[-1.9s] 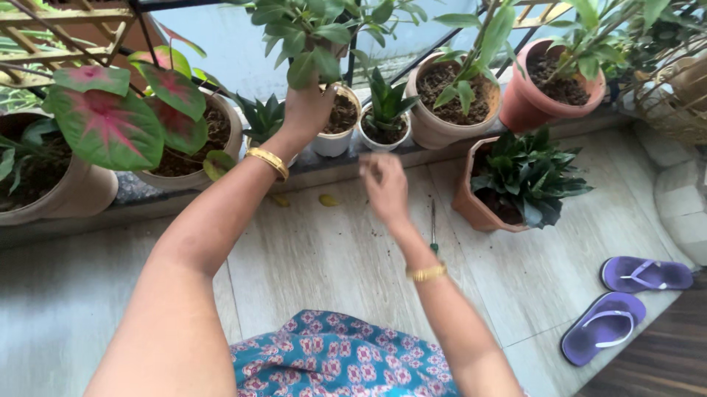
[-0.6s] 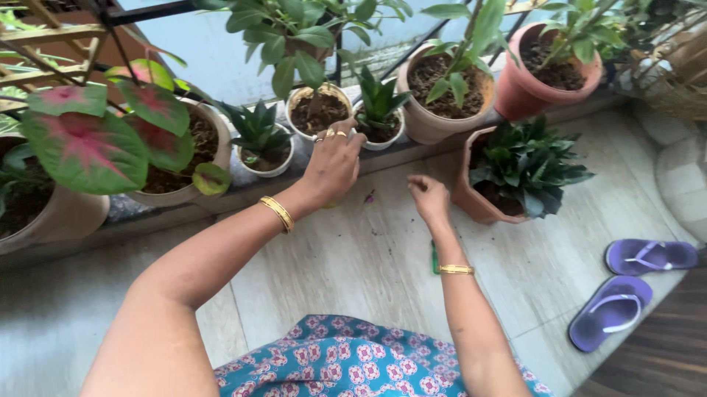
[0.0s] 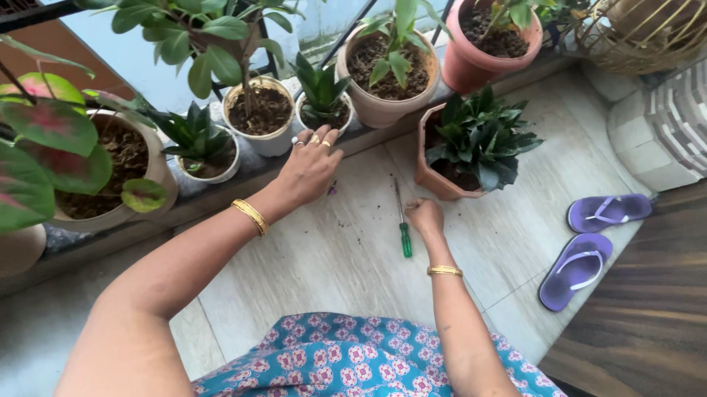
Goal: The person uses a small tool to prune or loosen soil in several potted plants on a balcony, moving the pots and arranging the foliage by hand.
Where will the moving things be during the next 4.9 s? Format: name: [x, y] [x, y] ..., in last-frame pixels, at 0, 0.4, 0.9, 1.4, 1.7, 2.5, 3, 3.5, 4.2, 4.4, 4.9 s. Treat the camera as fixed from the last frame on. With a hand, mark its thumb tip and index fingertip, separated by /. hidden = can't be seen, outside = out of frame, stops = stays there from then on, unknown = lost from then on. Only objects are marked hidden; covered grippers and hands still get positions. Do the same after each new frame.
green-handled screwdriver: [402, 221] [409, 219] [401, 217] [400, 211] [403, 216] [409, 203] stops
octagonal terracotta pot with dark green plant: [464, 151] [464, 151] [464, 151] [464, 151] [464, 151] [465, 154] [467, 149] [476, 157] [518, 176] [523, 173] [527, 154]
left hand: [327, 167]/[334, 155] [341, 177]/[349, 158] [345, 184]/[354, 165] [351, 186]/[354, 182] [354, 193]/[358, 189] [407, 208]/[400, 170] [434, 187]/[430, 168] [449, 200]/[441, 173] [468, 217]/[463, 186] [456, 204]/[457, 169] [455, 192]/[459, 158]
right hand: [408, 211]/[408, 206] [401, 235]/[415, 221] [396, 231]/[400, 219] [390, 223]/[395, 212] [391, 228]/[400, 219] [474, 199]/[476, 193] [475, 199]/[472, 195] [485, 203]/[485, 202] [516, 220]/[513, 220] [507, 208]/[513, 208] [507, 185]/[527, 188]

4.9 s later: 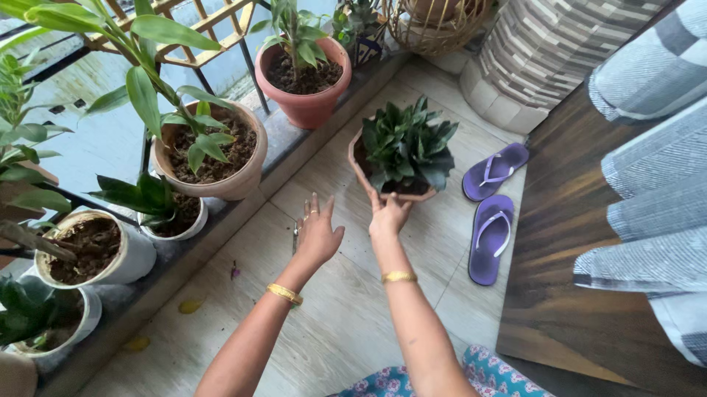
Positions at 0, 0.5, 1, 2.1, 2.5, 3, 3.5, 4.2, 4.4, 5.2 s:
green-handled screwdriver: [295, 243] [295, 243] [295, 243] [295, 243] [295, 243] [295, 243] [264, 267] [221, 303] [233, 293] [155, 352]
octagonal terracotta pot with dark green plant: [398, 157] [410, 104] [408, 94] [414, 98] [405, 102] stops
left hand: [341, 230]/[330, 196] [324, 231]/[318, 197] [309, 234]/[303, 204] [283, 251]/[280, 222] [274, 264]/[268, 235] [266, 271]/[260, 254] [246, 284]/[244, 268] outside outside outside
right hand: [393, 194]/[413, 187] [397, 137]/[419, 131] [393, 115]/[408, 112] [409, 123]/[432, 122] [320, 192]/[318, 191] [280, 271]/[281, 254] [271, 274]/[270, 261] [249, 306]/[242, 291] [260, 299]/[251, 284] outside

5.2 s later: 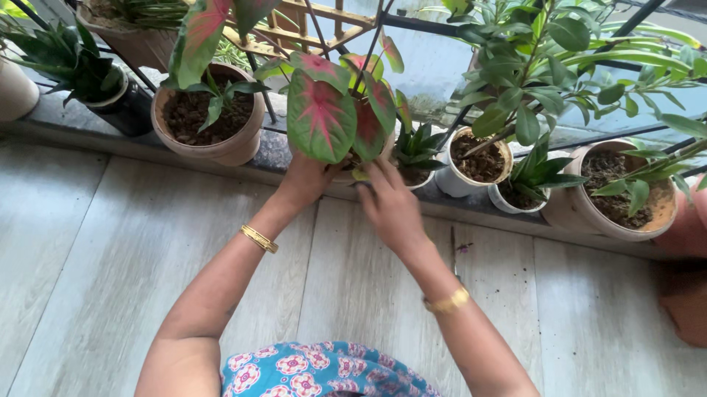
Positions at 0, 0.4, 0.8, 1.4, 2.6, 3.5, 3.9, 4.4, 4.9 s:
small green caladium leaf: [360, 174] hidden hidden hidden hidden hidden hidden [383, 222] [359, 232]
left hand: [344, 160]/[345, 146] [321, 145]/[314, 122] [320, 131]/[320, 120] [318, 110]/[316, 98] [329, 138]/[332, 131] [330, 138]/[333, 137] [331, 135]/[334, 125] [327, 144]/[333, 140] [321, 151]/[322, 137]
right hand: [361, 187]/[367, 161] [361, 178]/[361, 167] [352, 172]/[355, 157] [348, 145]/[351, 145] [346, 145]/[354, 115] [346, 138]/[343, 117] [331, 139]/[334, 116] [393, 193]/[380, 181] [485, 264]/[470, 257]

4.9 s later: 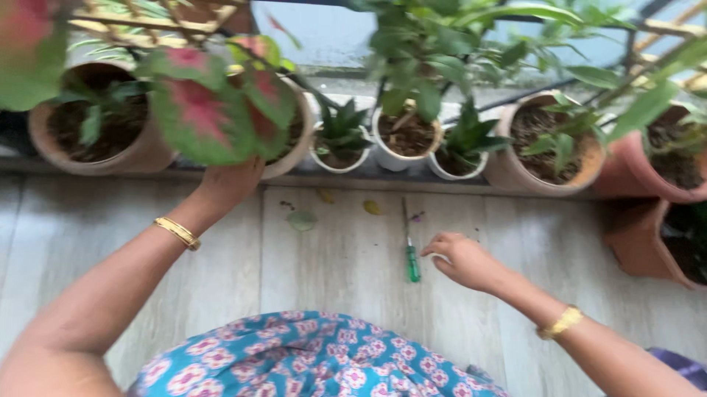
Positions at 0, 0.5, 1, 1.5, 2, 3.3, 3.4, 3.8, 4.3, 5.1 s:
green-handled screwdriver: [410, 244] [417, 252] [427, 238] [426, 254] [400, 256] [325, 229] [316, 204] [288, 165] [280, 159] [297, 152]
left hand: [259, 154]/[259, 139] [272, 153]/[268, 136] [289, 160]/[288, 150] [301, 163]/[299, 151] [322, 190]/[316, 191] [212, 89]/[217, 71] [212, 90]/[216, 69] [217, 93]/[225, 64] [239, 109]/[232, 66] [233, 109]/[232, 69]
right hand: [438, 261]/[424, 255] [414, 265]/[411, 252] [424, 269]/[421, 256] [427, 277]/[419, 262] [413, 270]/[404, 247] [362, 209]/[352, 195] [364, 184]/[358, 169] [328, 130]/[334, 130] [365, 128]/[352, 160] [364, 132]/[353, 156]

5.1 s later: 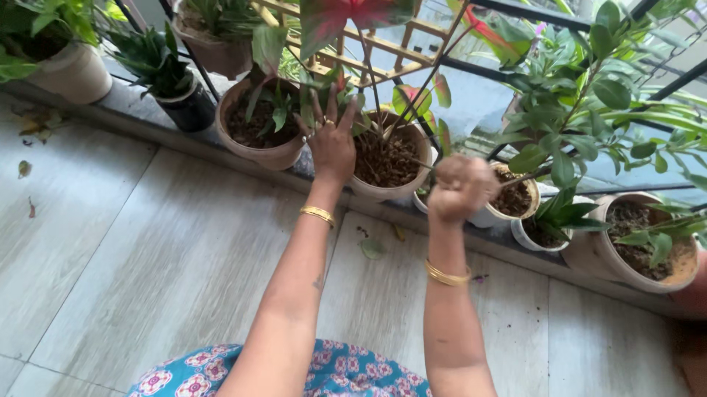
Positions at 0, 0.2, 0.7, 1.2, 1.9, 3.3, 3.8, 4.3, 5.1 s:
green-handled screwdriver: [428, 167] [422, 175] [426, 183] [432, 178] [412, 171] [428, 172] [437, 172] [439, 166] [416, 162]
right hand: [472, 163]/[454, 182] [463, 164]/[452, 188] [454, 170]/[451, 183] [433, 186]/[445, 175] [411, 177]/[420, 177] [434, 181]/[439, 176] [442, 184]/[449, 171] [444, 178]/[452, 167] [414, 173]/[420, 166]

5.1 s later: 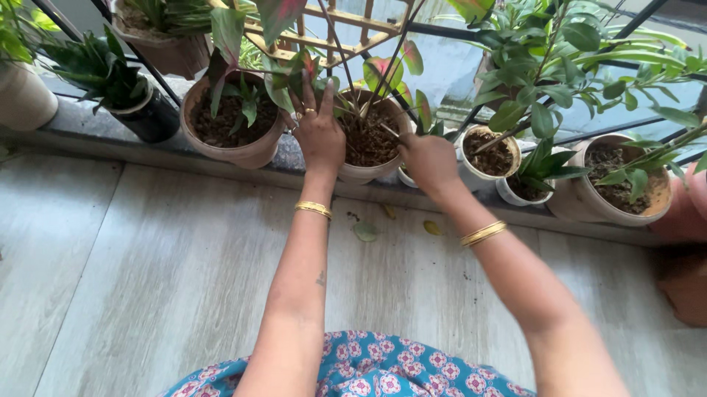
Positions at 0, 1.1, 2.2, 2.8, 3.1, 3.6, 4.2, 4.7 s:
green-handled screwdriver: [398, 136] [391, 128] [403, 159] [390, 164] [399, 154] [401, 156] [398, 160] [401, 153]
right hand: [397, 146]/[402, 139] [390, 135]/[393, 126] [401, 167]/[407, 156] [388, 174]/[393, 160] [405, 161]/[409, 151] [408, 160]/[416, 152] [405, 164]/[410, 154] [402, 159]/[407, 149]

